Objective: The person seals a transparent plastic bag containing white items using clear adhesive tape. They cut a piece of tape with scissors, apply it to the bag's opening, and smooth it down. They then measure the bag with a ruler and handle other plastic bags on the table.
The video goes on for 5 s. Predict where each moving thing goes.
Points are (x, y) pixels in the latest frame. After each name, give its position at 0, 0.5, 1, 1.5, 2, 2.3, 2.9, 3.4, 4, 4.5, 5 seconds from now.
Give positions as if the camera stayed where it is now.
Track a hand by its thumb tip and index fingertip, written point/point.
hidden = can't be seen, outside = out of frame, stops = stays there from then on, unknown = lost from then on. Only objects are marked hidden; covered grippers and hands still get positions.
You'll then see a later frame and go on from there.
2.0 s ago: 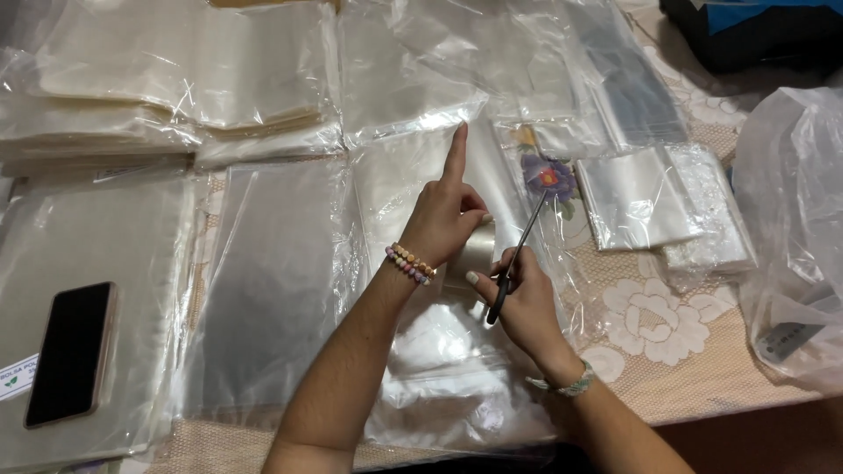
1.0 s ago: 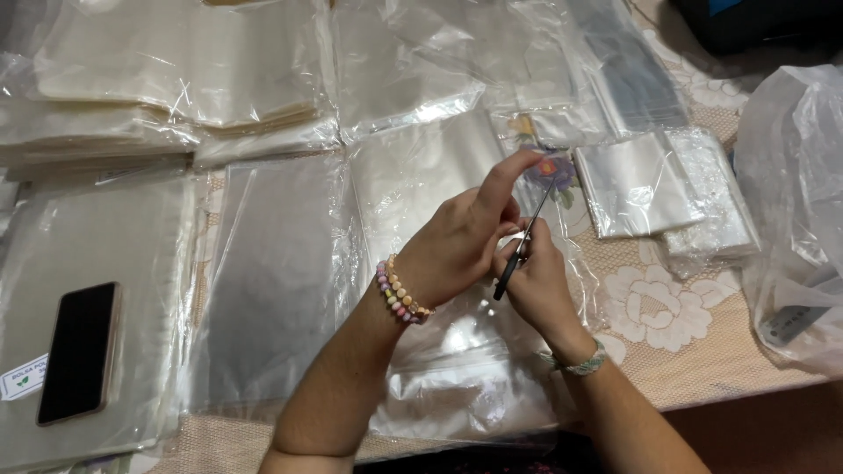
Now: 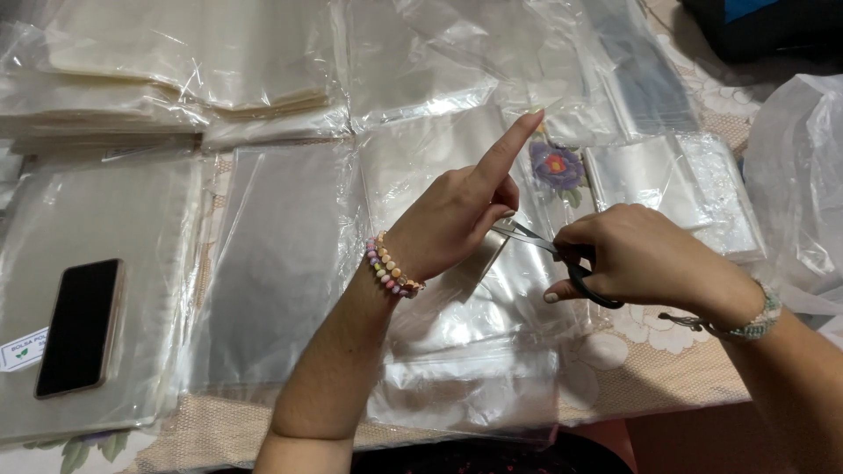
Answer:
black-handled scissors: (558, 252) (549, 240) (551, 239) (552, 230) (547, 221) (605, 237) (608, 262) (611, 290) stops
roll of clear tape: (479, 257) (479, 255) (477, 255) (476, 254) (480, 243) (481, 239) (483, 236) (481, 233) (482, 233) (479, 231) (486, 222)
small piece of clear tape: hidden hidden hidden (519, 117) (503, 137) (496, 131) (495, 131) (491, 130) (489, 131) (489, 130) (497, 142)
left hand: (504, 213)/(531, 121) (502, 211)/(530, 121) (501, 206)/(524, 116) (510, 225)/(476, 88) (488, 210)/(474, 91) (490, 208)/(469, 88) (487, 196)/(463, 86) (482, 192)/(457, 84) (482, 192)/(454, 83) (480, 192)/(456, 81) (511, 208)/(469, 82)
right hand: (548, 303)/(595, 279) (543, 292)/(590, 266) (551, 288)/(589, 261) (557, 268)/(597, 253) (564, 242)/(580, 234) (604, 294)/(620, 252) (555, 257)/(566, 233) (506, 202)/(530, 198) (510, 200)/(510, 193) (488, 221)/(531, 198) (488, 240)/(529, 183)

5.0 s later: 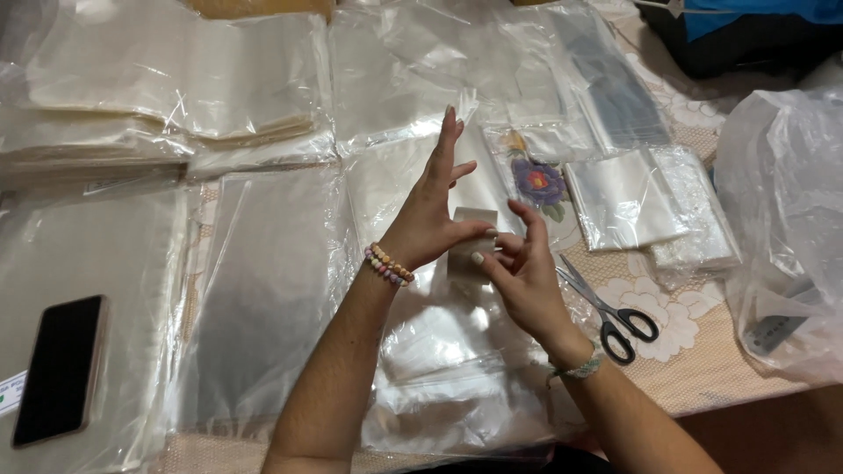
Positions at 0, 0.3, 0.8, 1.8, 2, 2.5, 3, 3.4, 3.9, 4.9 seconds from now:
roll of clear tape: (473, 242) (512, 239) (637, 193) stops
wrapped pack of clear plastic bags: (432, 279) (432, 279) (432, 279) (432, 279) (432, 279) (432, 279) (432, 279) (441, 249) (435, 253) (425, 251)
small piece of clear tape: (479, 166) (473, 133) (489, 183) (503, 197) (547, 224) (622, 292) (617, 263) (632, 262) (595, 264) (580, 252)
small piece of clear tape: hidden hidden hidden hidden hidden (337, 344) (312, 317) (271, 341) (245, 313) (462, 297)
left hand: (496, 228)/(450, 110) (494, 206)/(427, 104) (468, 193)/(430, 103) (469, 192)/(444, 109) (441, 236)/(402, 160) (349, 397)/(331, 350) (362, 373)/(301, 321) (322, 364)/(260, 344) (294, 355)/(235, 325) (484, 347)/(464, 295)
right hand: (476, 260)/(512, 202) (512, 270)/(532, 214) (543, 202)/(554, 176) (514, 209)/(516, 200) (557, 239)/(555, 226) (579, 361)/(627, 308) (568, 335)/(623, 264) (595, 303)/(641, 266) (569, 297)/(601, 274) (550, 305)/(584, 260)

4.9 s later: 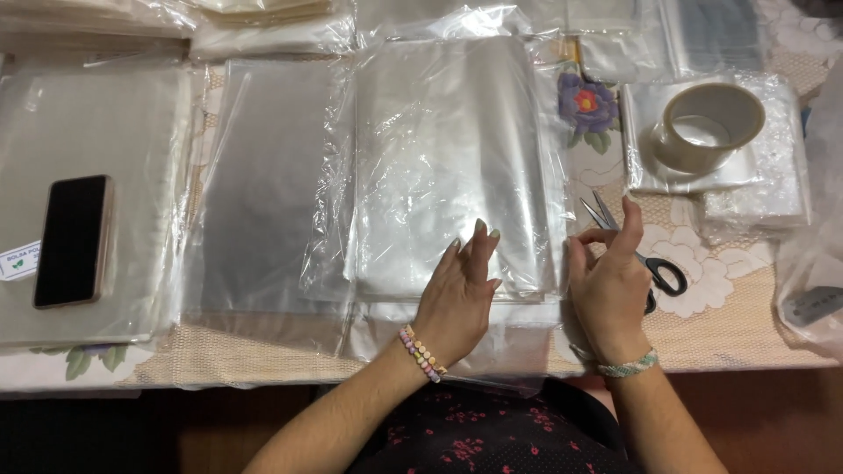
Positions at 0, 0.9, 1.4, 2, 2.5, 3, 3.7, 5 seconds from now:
small piece of clear tape: (623, 192) (498, 228) (493, 228) (490, 231) hidden hidden hidden hidden
small piece of clear tape: (479, 226) (456, 215) (456, 214) (457, 213) (459, 215) (437, 200) (435, 202) (373, 239)
left hand: (494, 282)/(482, 224) (501, 284)/(453, 216) (503, 285)/(455, 215) (504, 285)/(458, 217) (503, 286)/(461, 219) (478, 272)/(433, 202) (401, 265)/(326, 188) (397, 282)/(338, 222)
right hand: (575, 247)/(626, 201) (499, 226)/(500, 220) (493, 229)/(501, 224) (491, 232)/(499, 225) (484, 223)/(516, 171) (529, 202)/(543, 172) (438, 205)/(443, 194) (374, 236)/(384, 228)

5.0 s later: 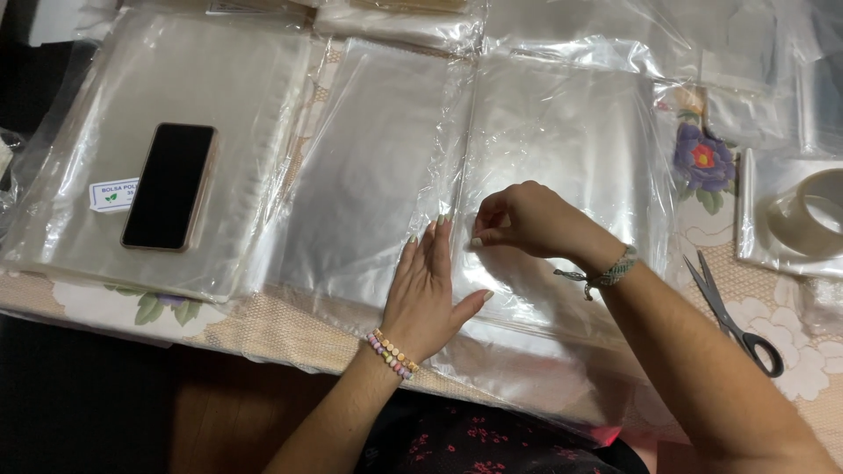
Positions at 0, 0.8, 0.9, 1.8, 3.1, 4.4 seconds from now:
small piece of clear tape: (468, 245) (468, 226) hidden hidden hidden hidden
left hand: (489, 295)/(443, 221) (491, 295)/(444, 220) (493, 295)/(444, 220) (493, 302)/(448, 221) (513, 297)/(480, 234) (459, 130)/(442, 138)
right hand: (472, 243)/(480, 236) (484, 219)/(509, 177) (476, 220)/(508, 168) (479, 301)/(474, 265) (574, 299)/(599, 238) (688, 134)/(679, 159)

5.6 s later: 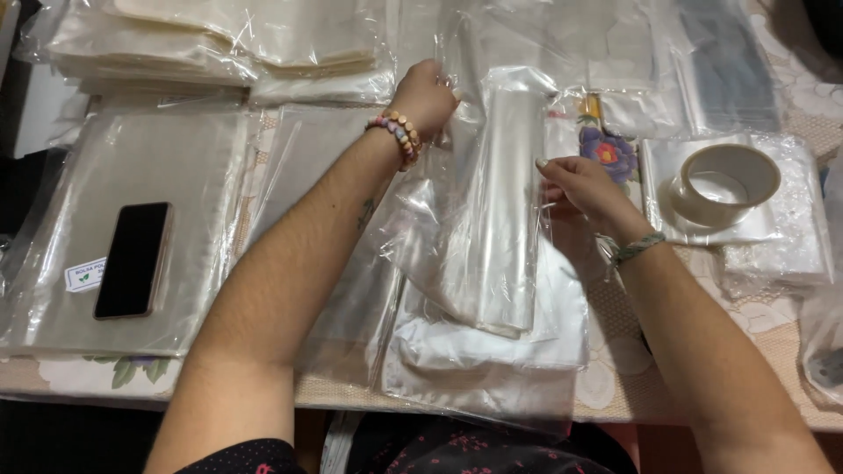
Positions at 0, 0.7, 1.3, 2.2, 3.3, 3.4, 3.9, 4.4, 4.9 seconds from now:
wrapped pack of clear plastic bags: (494, 211) (477, 229) (459, 205) (118, 218) (154, 222) stops
smartphone in pink case: (133, 259) (133, 259) (133, 259) outside (101, 228) (96, 259) stops
wide double pack of clear bags: (382, 309) (382, 309) (382, 309) (382, 309) (382, 309) (382, 309) (382, 309) (415, 255) (410, 243)
left hand: (445, 95)/(450, 92) (420, 183)/(403, 162) (189, 132)/(280, 140) outside (137, 248)/(51, 224) (174, 233)/(107, 200) (425, 407)/(468, 330) (443, 409)/(472, 359) (448, 374)/(471, 309)
right hand: (539, 165)/(536, 174) (515, 186)/(551, 204) (550, 207)/(547, 197) (205, 180)/(198, 185) (271, 180)/(281, 141) (377, 183)/(371, 141) (576, 315)/(605, 252) (568, 197)/(604, 150) (593, 228)/(613, 204)

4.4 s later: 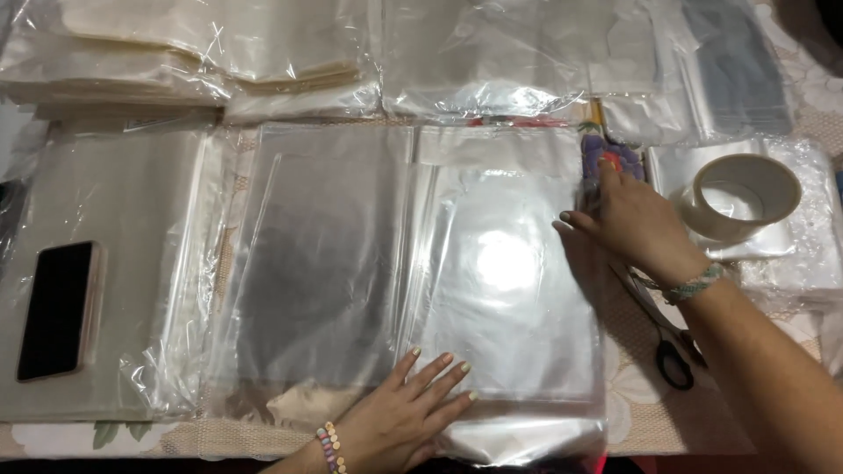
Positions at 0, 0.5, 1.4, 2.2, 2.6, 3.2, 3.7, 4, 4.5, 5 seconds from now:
wide double pack of clear bags: (408, 270) (407, 261) (408, 254) (460, 269) (456, 272) (449, 275) stops
left hand: (445, 451)/(473, 396) (449, 414)/(469, 344) (279, 218)/(230, 208) (299, 257)/(286, 235) (296, 232)/(268, 217) (477, 222)/(459, 174) (469, 204)/(440, 171) (399, 182)/(361, 156) (319, 170)/(260, 156) (295, 170)/(234, 182)
right hand: (567, 217)/(603, 164) (596, 256)/(615, 224) (568, 224)/(568, 213) (610, 211)/(622, 221) (606, 221)/(637, 180) (538, 231)/(541, 207) (513, 244)/(538, 198) (533, 239)/(562, 195) (538, 243)/(570, 191) outside

